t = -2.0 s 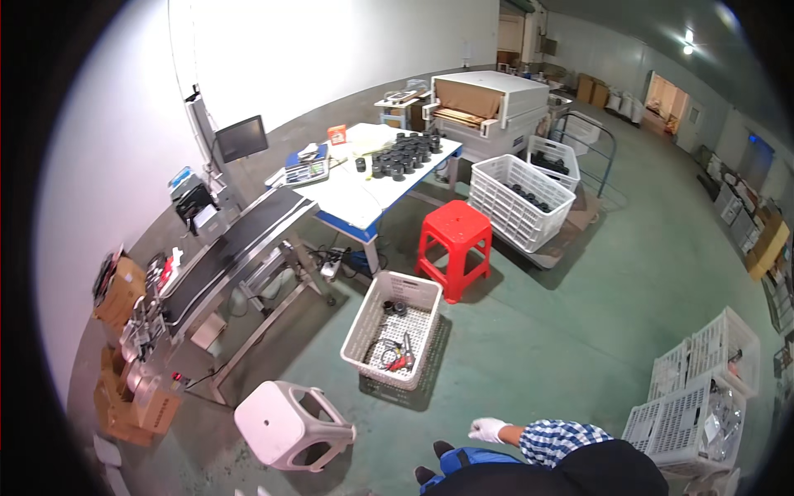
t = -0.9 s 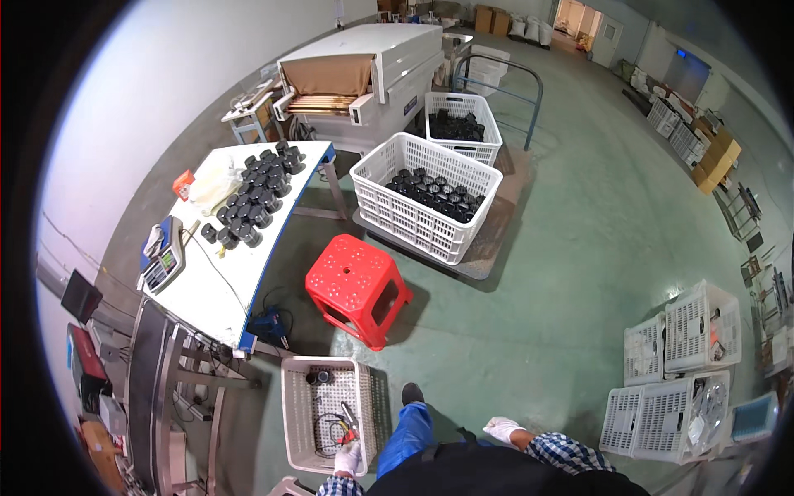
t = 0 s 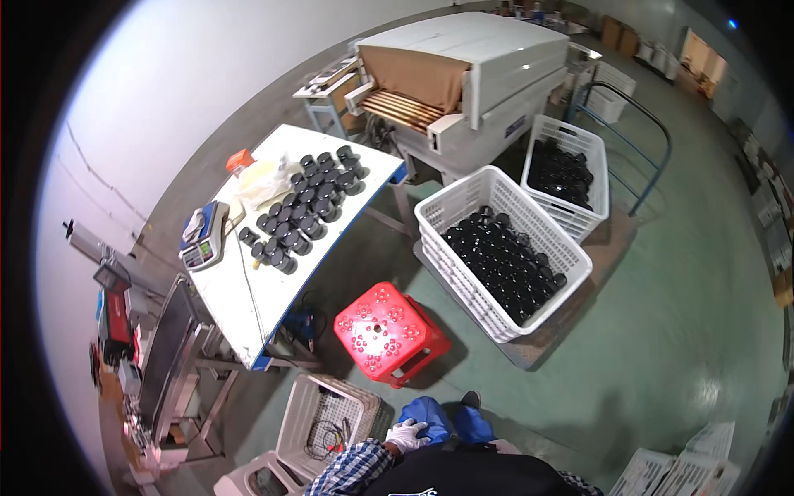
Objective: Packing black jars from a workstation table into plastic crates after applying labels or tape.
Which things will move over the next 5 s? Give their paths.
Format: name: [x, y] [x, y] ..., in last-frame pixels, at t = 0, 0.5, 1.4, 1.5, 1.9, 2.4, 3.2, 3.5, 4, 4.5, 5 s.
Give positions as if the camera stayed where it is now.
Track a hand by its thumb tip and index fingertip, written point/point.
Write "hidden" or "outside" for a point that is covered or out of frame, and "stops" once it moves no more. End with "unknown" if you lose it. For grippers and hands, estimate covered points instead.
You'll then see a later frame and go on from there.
left hand: [432, 441]/[425, 426] [418, 401]/[416, 404] [441, 334]/[435, 340] [437, 326]/[429, 332] [415, 291]/[408, 300] [274, 200]/[269, 195] [269, 179]/[267, 182] [273, 180]/[272, 180] [256, 178]/[253, 179] [257, 175]/[256, 179] [217, 235]/[217, 241]
right hand: [488, 450]/[484, 445] [501, 414]/[506, 417] [508, 349]/[515, 356] [504, 343]/[511, 350] [483, 314]/[490, 320] [449, 301]/[459, 308] [366, 208]/[380, 179] [367, 210]/[382, 181] [370, 210]/[382, 181] [371, 209]/[383, 182] [377, 205]/[385, 178]

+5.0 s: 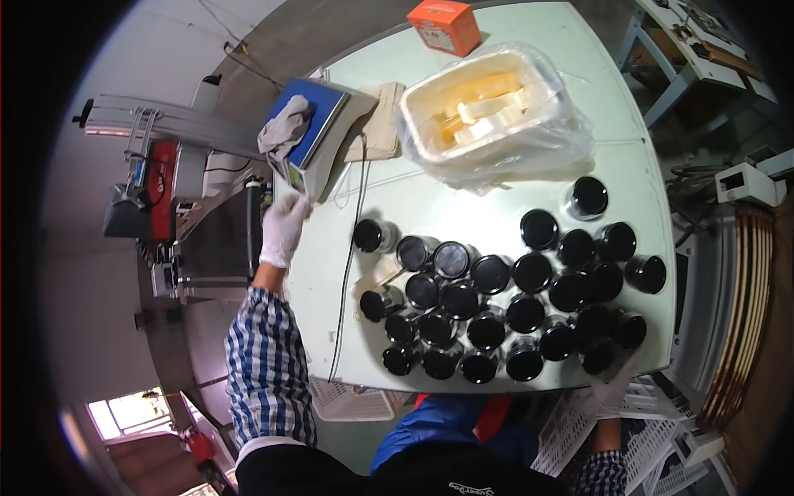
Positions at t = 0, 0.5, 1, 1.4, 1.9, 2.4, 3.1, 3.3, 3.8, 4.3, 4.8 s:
bunch of black-lidded jars: [511, 295] [511, 295] [511, 295] [511, 295] [511, 295] [518, 281] [523, 283] [521, 279] [518, 261] [514, 254] [506, 266]
left hand: [308, 199]/[310, 201] [363, 289]/[360, 262] [359, 291]/[347, 255] [407, 371]/[370, 322] [436, 349]/[392, 307] [436, 347]/[390, 309] [441, 358]/[392, 314] [443, 358]/[393, 314] [456, 348]/[402, 300] [447, 332]/[401, 290] [464, 378]/[418, 322]
right hand: [590, 372]/[639, 346] [611, 388]/[656, 374] [540, 416]/[587, 412] [550, 366]/[615, 369] [585, 340]/[654, 318] [595, 321]/[659, 279] [681, 262]/[671, 229] [668, 240]/[662, 212] [655, 194]/[637, 167] [626, 158]/[615, 147] [555, 388]/[620, 355]

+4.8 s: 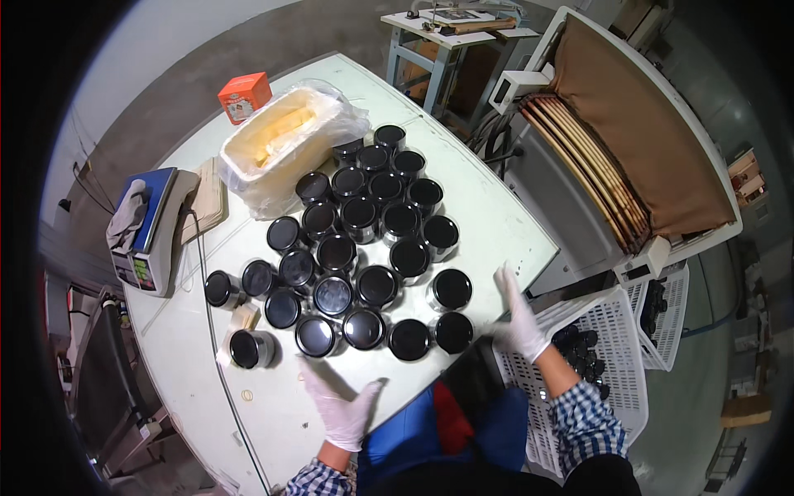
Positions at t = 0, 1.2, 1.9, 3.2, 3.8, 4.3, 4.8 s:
bunch of black-lidded jars: [354, 248] [362, 220] [330, 209] [323, 213] stops
black-lidded jar: [251, 348] [251, 348] hidden [251, 348] [261, 318] stops
black-lidded jar: [453, 332] [453, 332] [453, 332] [349, 308] [335, 302] stops
left hand: [387, 385]/[305, 357] [384, 327]/[309, 304] [338, 309]/[287, 286] [284, 351]/[242, 339] [290, 334]/[242, 315] [252, 334]/[234, 327] [246, 334]/[230, 328]
right hand: [479, 332]/[511, 267] [418, 296]/[454, 217] [378, 284]/[411, 198] [363, 319]/[379, 270] [345, 316]/[367, 271] [380, 339]/[391, 301] [383, 339]/[389, 305]

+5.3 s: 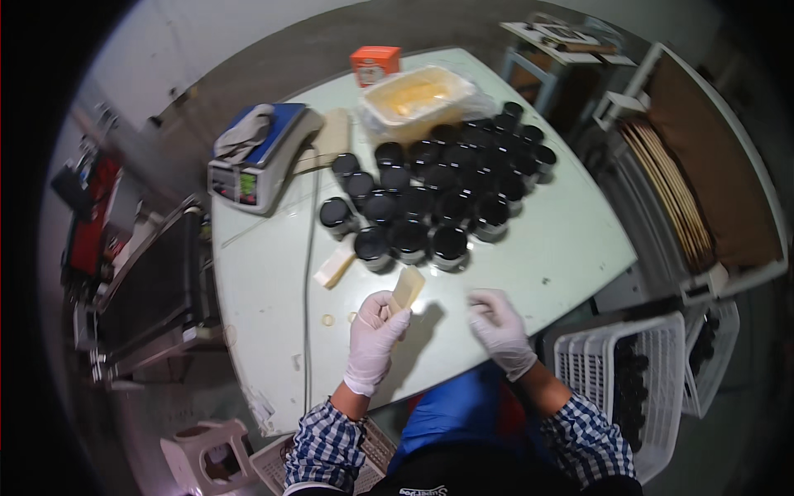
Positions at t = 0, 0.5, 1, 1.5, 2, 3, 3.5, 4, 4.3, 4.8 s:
stack of yellowish shrink bands: [404, 291] [532, 345] [565, 374] [615, 387] [641, 392] [633, 377] [629, 373] [671, 349] [595, 312] [557, 316]
clear shrink band: hidden hidden hidden hidden [609, 371] [583, 356] [586, 363] [600, 321] [521, 284] [489, 296]
black-lidded jar: hidden hidden hidden hidden hidden hidden [629, 372] [650, 344] [571, 309] [521, 304]
left hand: [408, 310]/[403, 298] [505, 353]/[504, 340] [524, 366]/[527, 360] [572, 372]/[570, 377] [607, 373]/[605, 374] [578, 344]/[577, 357] [581, 354]/[580, 366] [592, 323]/[592, 333] [516, 293]/[519, 297] [492, 297]/[486, 300]
right hand: [474, 316]/[474, 294] [502, 346]/[504, 344] [526, 362]/[515, 355] [586, 372]/[577, 361] [606, 375]/[604, 372] [618, 375]/[617, 381] [607, 375]/[618, 380] [638, 361]/[654, 339] [557, 330]/[571, 294] [515, 324]/[527, 290]

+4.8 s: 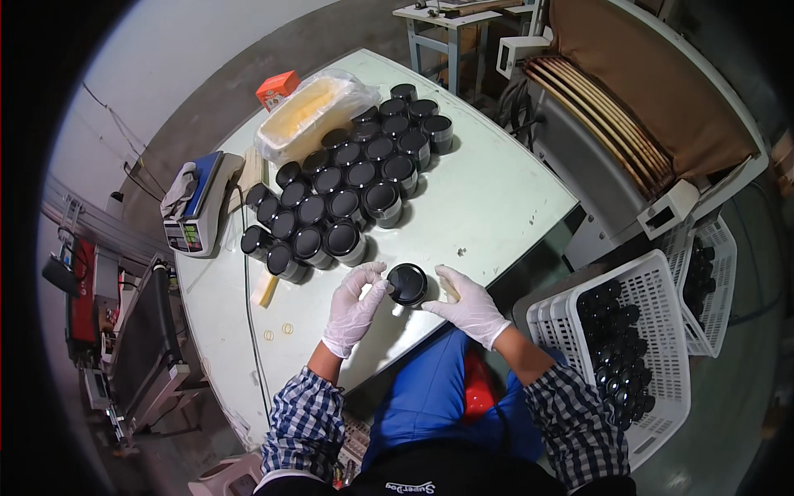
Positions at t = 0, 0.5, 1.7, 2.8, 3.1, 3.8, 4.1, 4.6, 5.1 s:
stack of yellowish shrink bands: [448, 290] [455, 302] [456, 317] [492, 343] [542, 343] [573, 360] [589, 349] [626, 321] [413, 284]
clear shrink band: [386, 284] [411, 280] hidden hidden hidden hidden hidden hidden hidden
black-lidded jar: [407, 285] [417, 282] [417, 282] [443, 186] [430, 176] [438, 177] stops
black-lidded jar: hidden hidden hidden hidden hidden hidden [577, 366] [613, 315] [408, 286]
left hand: [386, 285]/[386, 288] [422, 301]/[415, 292] [432, 319]/[423, 269] [461, 199]/[429, 187] [429, 190]/[405, 181] [452, 270]/[439, 243] [478, 279]/[462, 250] [446, 290]/[431, 263] [364, 308]/[357, 288]
right hand: [427, 307]/[440, 269] [435, 311]/[444, 286] [446, 318]/[448, 279] [475, 343]/[480, 323] [530, 341]/[536, 325] [576, 375]/[577, 357] [569, 379]/[573, 362] [611, 337]/[629, 302] [422, 306]/[421, 257]

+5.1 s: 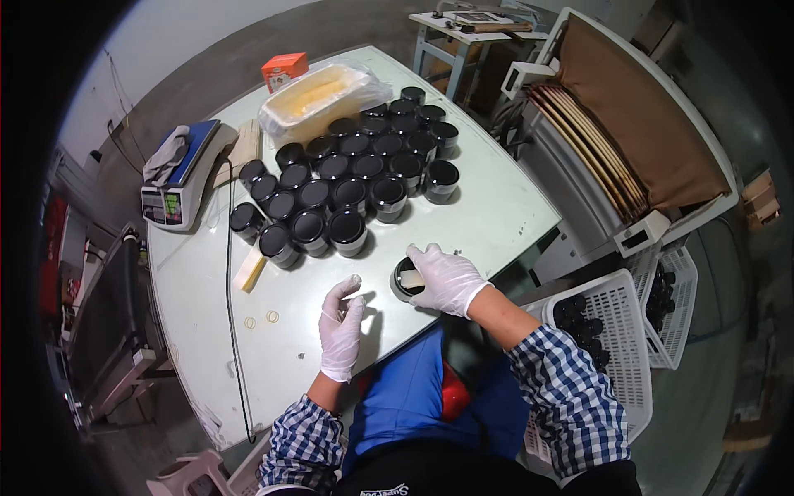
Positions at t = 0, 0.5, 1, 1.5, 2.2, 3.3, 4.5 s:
stack of yellowish shrink bands: [412, 279] [445, 322] [447, 327] [438, 326] [455, 323] [415, 295] [484, 318]
black-lidded jar: [408, 280] [398, 277] [398, 277] [398, 277] [398, 277] [400, 268] [468, 243]
clear shrink band: hidden hidden [429, 325] [405, 329] [388, 285] [397, 267] hidden
left hand: [365, 299]/[357, 278] [442, 319]/[434, 303] [432, 319]/[432, 323] [384, 307]/[389, 325] [394, 301]/[390, 296] [410, 310]/[412, 269] [470, 264]/[469, 216]
right hand: [420, 302]/[420, 254] [467, 276]/[427, 295] [448, 311]/[430, 304] [416, 319]/[418, 323] [434, 317]/[431, 320] [421, 301]/[412, 259] [470, 321]/[468, 304]

